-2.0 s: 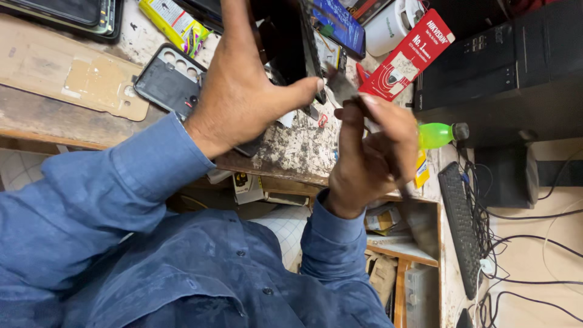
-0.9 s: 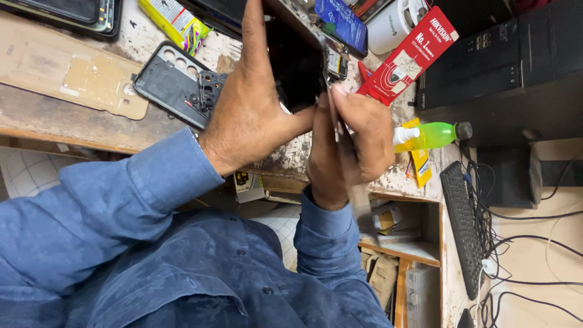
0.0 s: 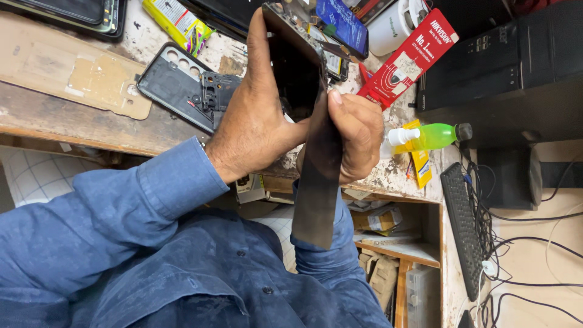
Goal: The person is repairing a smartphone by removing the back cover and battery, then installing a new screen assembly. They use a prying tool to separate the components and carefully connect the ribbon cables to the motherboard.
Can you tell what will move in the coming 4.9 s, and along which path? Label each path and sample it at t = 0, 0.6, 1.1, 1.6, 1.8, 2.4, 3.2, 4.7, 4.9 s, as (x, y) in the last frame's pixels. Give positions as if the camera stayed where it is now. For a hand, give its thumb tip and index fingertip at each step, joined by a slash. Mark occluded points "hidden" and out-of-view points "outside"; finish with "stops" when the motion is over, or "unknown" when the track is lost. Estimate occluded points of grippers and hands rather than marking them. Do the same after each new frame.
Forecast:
open phone chassis with battery: (306, 47) (301, 49) (292, 69) (297, 62) (303, 52) (311, 45) (312, 47) (316, 63) (315, 63)
green-backed phone screen: (294, 66) (288, 65) (283, 71) (290, 64) (292, 59) (299, 61) (301, 65) (303, 80) (300, 80)
thin black rectangular sheet: (319, 173) (354, 167) (314, 208) (335, 198) (349, 199) (377, 174) (388, 176) (365, 215) (392, 196)
left hand: (326, 107)/(247, 10) (326, 109)/(257, 0) (318, 126)/(258, 1) (320, 126)/outside (320, 117)/outside (326, 118)/outside (324, 120)/outside (330, 127)/(267, 21) (330, 127)/(269, 15)
right hand: (318, 99)/(332, 101) (310, 102)/(326, 105) (305, 118)/(314, 129) (312, 119)/(330, 127) (326, 120)/(345, 127) (325, 109)/(346, 117) (316, 104)/(334, 105) (326, 104)/(341, 112) (326, 108)/(339, 114)

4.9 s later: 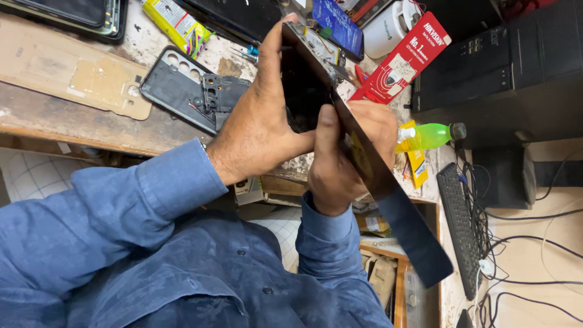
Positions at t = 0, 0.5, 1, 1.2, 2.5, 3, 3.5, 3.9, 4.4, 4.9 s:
open phone chassis with battery: (319, 66) outside (279, 15) (278, 15) (307, 19) (318, 8) outside outside (292, 11) (289, 27)
green-backed phone screen: (304, 82) outside (265, 24) (265, 19) (272, 41) (269, 38) (268, 47) (266, 47) (252, 49) (252, 43)
thin black rectangular sheet: (394, 196) (342, 63) hidden hidden (302, 107) stops
left hand: (332, 129)/(275, 19) (304, 43)/outside (288, 51)/outside (280, 62)/outside (284, 93)/outside (281, 90)/outside (277, 92)/outside (277, 69)/outside (269, 24)/outside (274, 54)/outside
right hand: (330, 109)/(342, 115) (321, 105)/(345, 92) (305, 109)/(326, 86) (318, 116)/(321, 65) (364, 101)/(372, 73) (402, 81)/(392, 54) (451, 43)/(422, 11) (455, 32)/(425, 5) (355, 108)/(365, 66) (320, 117)/(348, 68)

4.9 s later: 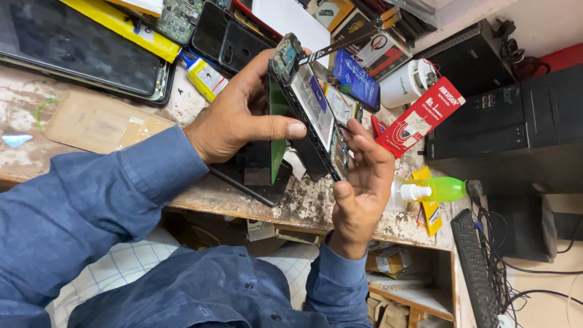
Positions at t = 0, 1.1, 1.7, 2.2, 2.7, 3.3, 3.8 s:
open phone chassis with battery: (310, 109) (302, 114) (316, 116) (325, 114) (317, 111) (316, 120) (325, 119)
green-backed phone screen: (278, 123) (277, 140) (290, 142) (295, 138) (289, 142) (281, 138) (279, 131)
intact silver-edged smartphone: hidden hidden (504, 169) (440, 145) (430, 140) (470, 141) (470, 141)
left hand: (298, 134)/(306, 59) (286, 125)/(300, 63) (305, 126)/(306, 70) (311, 127)/(312, 66) (299, 123)/(308, 58) (296, 150)/(310, 64) (295, 145)/(308, 71)
right hand: (338, 188)/(362, 138) (403, 147)/(437, 99) (451, 156)/(525, 132) (419, 130)/(462, 141) (436, 142)/(460, 149) (303, 170)/(338, 108) (321, 166)/(347, 118)

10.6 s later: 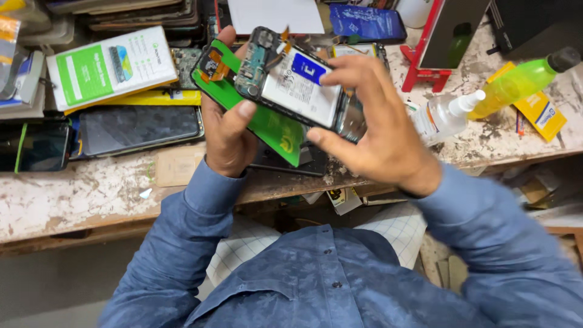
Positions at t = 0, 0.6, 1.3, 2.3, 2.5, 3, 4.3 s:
open phone chassis with battery: (299, 84) (297, 106) (293, 111) (287, 104) (269, 116) (292, 140) (294, 143)
green-backed phone screen: (251, 108) (247, 105) (237, 106) (234, 109) (227, 122) (249, 128) (253, 116)
left hand: (249, 107)/(233, 36) (260, 125)/(232, 32) (252, 125)/(221, 34) (259, 133)/(216, 37) (242, 135)/(206, 42) (264, 140)/(237, 49) (273, 153)/(254, 60)
right hand: (314, 133)/(329, 77) (308, 158)/(329, 110) (301, 159)/(325, 113) (296, 163)/(312, 113) (295, 157)/(313, 99) (313, 120)/(296, 110) (303, 122)/(305, 117)

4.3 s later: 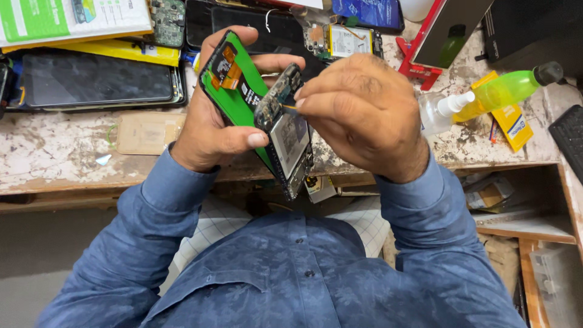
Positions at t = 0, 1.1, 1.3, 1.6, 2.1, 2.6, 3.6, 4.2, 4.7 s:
open phone chassis with battery: (286, 132) (289, 134) (287, 135) (286, 132) (276, 145) (280, 134) (287, 91) (266, 95) (261, 107)
green-backed phone screen: (241, 96) (245, 97) (243, 96) (240, 94) (230, 105) (233, 97) (223, 72) (206, 79) (179, 71)
left hand: (261, 140)/(248, 32) (267, 139)/(255, 33) (266, 140)/(254, 33) (263, 136)/(249, 34) (250, 128)/(239, 28) (250, 115)/(236, 15) (231, 87)/outside (228, 78)/(196, 9) (206, 79)/outside
right hand: (298, 109)/(303, 104) (298, 120)/(297, 112) (297, 118)/(304, 109) (295, 113)/(293, 103) (290, 115)/(282, 99) (281, 127)/(286, 89) (267, 134)/(286, 67) (252, 140)/(268, 70) (257, 150)/(258, 90)

